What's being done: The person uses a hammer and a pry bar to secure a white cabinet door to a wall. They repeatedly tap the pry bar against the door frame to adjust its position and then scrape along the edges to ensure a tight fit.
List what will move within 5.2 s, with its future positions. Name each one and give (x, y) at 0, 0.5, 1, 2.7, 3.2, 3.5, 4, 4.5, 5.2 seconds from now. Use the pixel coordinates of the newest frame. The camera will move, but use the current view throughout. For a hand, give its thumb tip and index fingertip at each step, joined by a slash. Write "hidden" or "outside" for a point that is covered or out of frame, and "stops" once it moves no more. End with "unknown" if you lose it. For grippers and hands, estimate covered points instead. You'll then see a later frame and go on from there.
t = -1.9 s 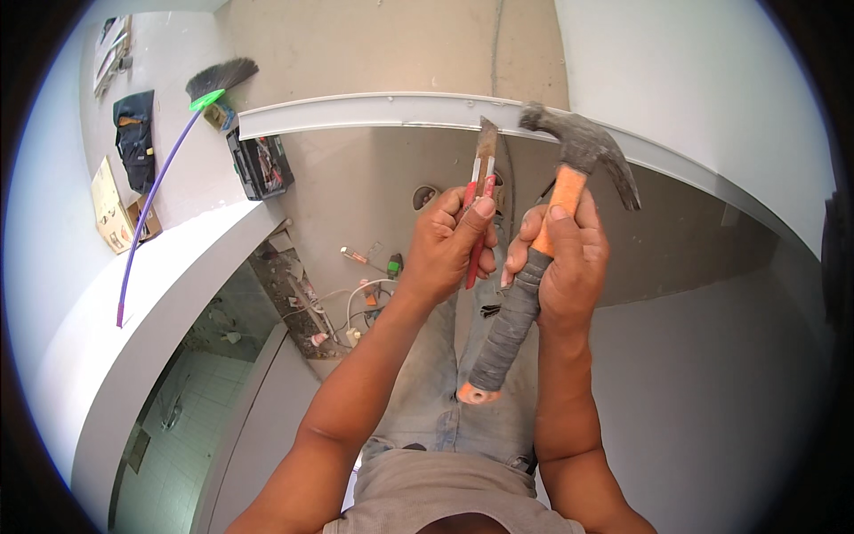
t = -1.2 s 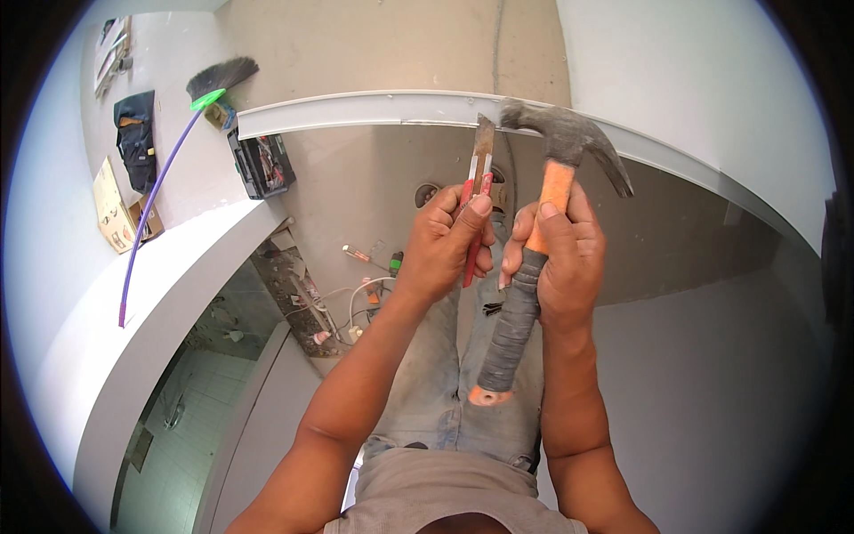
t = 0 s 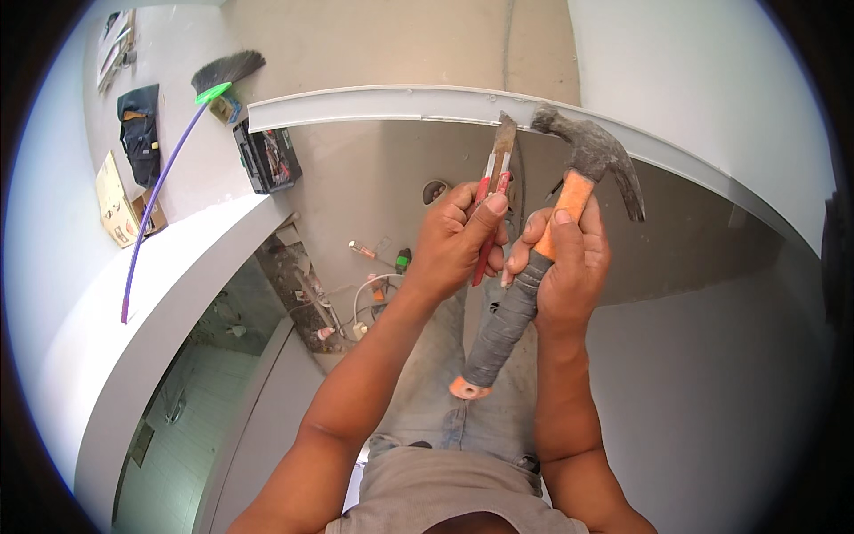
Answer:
claw hammer with orange and black handle: (550, 242) (553, 243) (591, 299) (555, 294) (547, 286) (543, 282) (536, 275) stops
red utility knife: (492, 195) (487, 193) (481, 194) (380, 256) (410, 336) (398, 316) (443, 318) (470, 270) (447, 182)
left hand: (496, 194)/(503, 198) (495, 193)/(498, 196) (484, 189)/(492, 198) (404, 261)/(389, 256) (417, 348)/(407, 341) (405, 330)/(398, 323) (457, 318)/(446, 310) (402, 276)/(388, 245) (315, 124)/(306, 94)
right hand: (564, 212)/(550, 179) (563, 211)/(548, 179) (602, 273)/(595, 237) (549, 276)/(562, 261) unknown

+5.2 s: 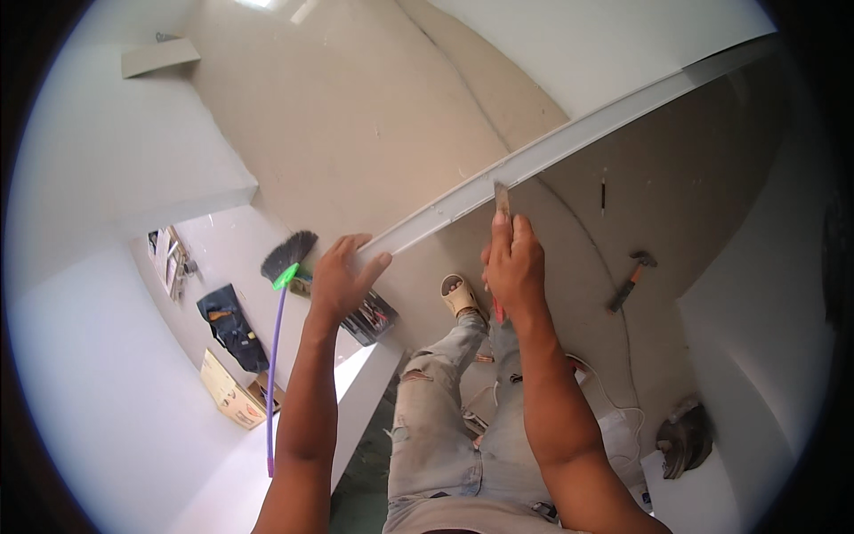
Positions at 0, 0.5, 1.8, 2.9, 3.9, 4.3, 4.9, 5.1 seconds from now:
red utility knife: (502, 247) (468, 265) (468, 256) (528, 214) (513, 215) (538, 204) (542, 205) (527, 222)
left hand: (384, 259)/(365, 241) (437, 242)/(433, 204) (466, 219)/(467, 205) (367, 290)/(376, 245) (380, 244)/(395, 258) stops
right hand: (497, 217)/(494, 236) (451, 268)/(472, 270) (452, 250)/(471, 270) (519, 203)/(517, 232) (513, 201)/(511, 230) (529, 197)/(522, 227) (537, 194)/(535, 222) (525, 204)/(523, 230)

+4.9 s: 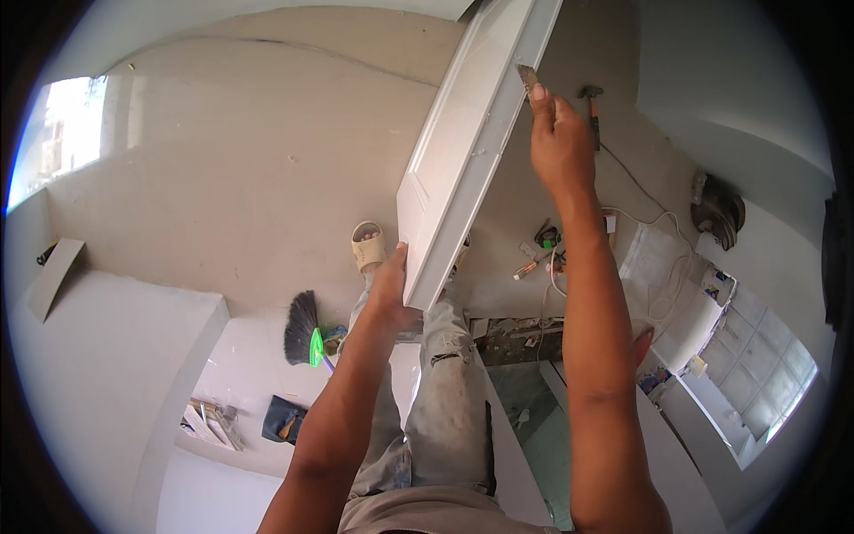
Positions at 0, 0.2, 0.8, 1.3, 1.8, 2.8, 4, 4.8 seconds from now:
red utility knife: (539, 97) (536, 120) (509, 163) (528, 117) (525, 128) (512, 143) (518, 141) (532, 138)
right hand: (535, 89)/(536, 117) (529, 105)/(531, 131) (512, 140)/(521, 168) (522, 113)/(527, 142) (522, 118)/(525, 145) (507, 137)/(512, 164) (512, 139)/(524, 166) (526, 126)/(536, 153)

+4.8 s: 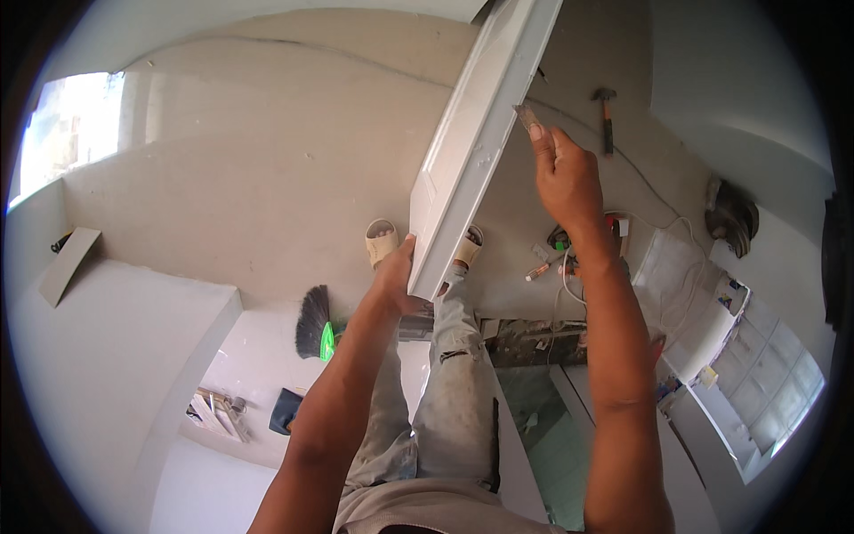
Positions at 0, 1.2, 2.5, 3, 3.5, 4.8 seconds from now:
red utility knife: (539, 135) (517, 166) (515, 161) (529, 174) (528, 151) (544, 114)
left hand: (417, 234)/(435, 243) (415, 239)/(424, 248) (428, 249)/(433, 244) (480, 189)/(437, 162) (505, 135)/(467, 121) (512, 110)/(479, 125)
right hand: (532, 123)/(543, 150) (511, 152)/(527, 173) (512, 150)/(529, 173) (518, 181)/(539, 185) (519, 148)/(541, 159) (531, 116)/(555, 128)

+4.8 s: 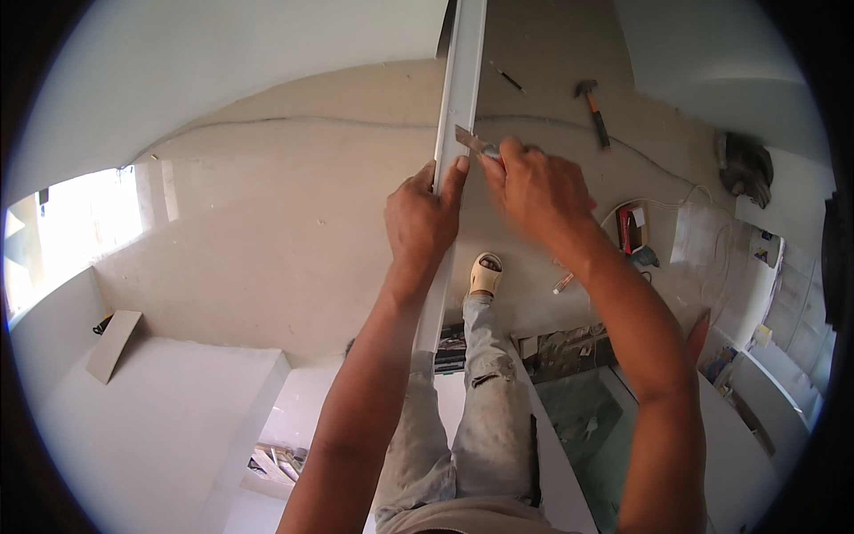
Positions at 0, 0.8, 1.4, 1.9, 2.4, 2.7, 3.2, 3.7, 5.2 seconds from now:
claw hammer with orange and black handle: (594, 111) (594, 111) (594, 111) (594, 111) (594, 111) (594, 111) (594, 111) (594, 111) (675, 166)
red utility knife: (498, 155) (502, 147) (560, 235) (579, 271) (586, 283) (614, 266) (580, 183) (549, 237) (580, 26)
left hand: (465, 163)/(444, 180) (456, 165)/(431, 191) (442, 182)/(433, 136) (397, 213)/(394, 168) (395, 217)/(387, 178) (419, 212)/(411, 169) (588, 207)/(565, 195) (570, 239)/(545, 249) (602, 36)/(586, 45)
right hand: (485, 162)/(513, 165) (480, 153)/(510, 154) (552, 347)/(560, 342) (574, 272)/(570, 277) (580, 284)/(579, 288) (607, 260)/(606, 260) (590, 182)/(587, 190) unknown

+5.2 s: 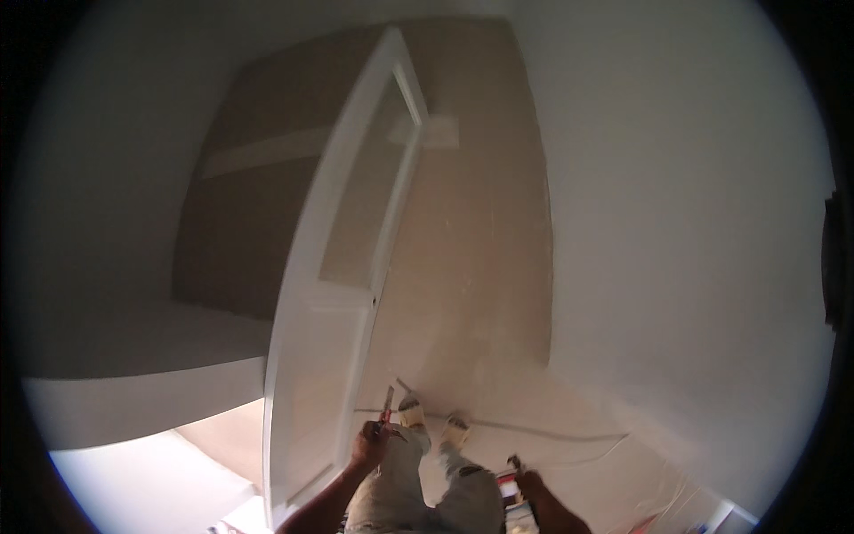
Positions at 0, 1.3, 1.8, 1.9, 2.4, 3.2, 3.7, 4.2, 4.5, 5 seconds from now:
claw hammer with orange and black handle: (522, 478) (496, 68) (425, 37) (418, 42) (406, 53) stops
red utility knife: (383, 418) (415, 150) (401, 102) stops
left hand: (393, 431)/(387, 430) (426, 150)/(421, 159) (409, 93)/(418, 106) (408, 94)/(417, 107) (413, 89)/(419, 104) stops
right hand: (514, 480)/(515, 486) (498, 72)/(499, 82) (423, 45)/(427, 57) (418, 48)/(420, 60) (406, 62)/(408, 69) stops

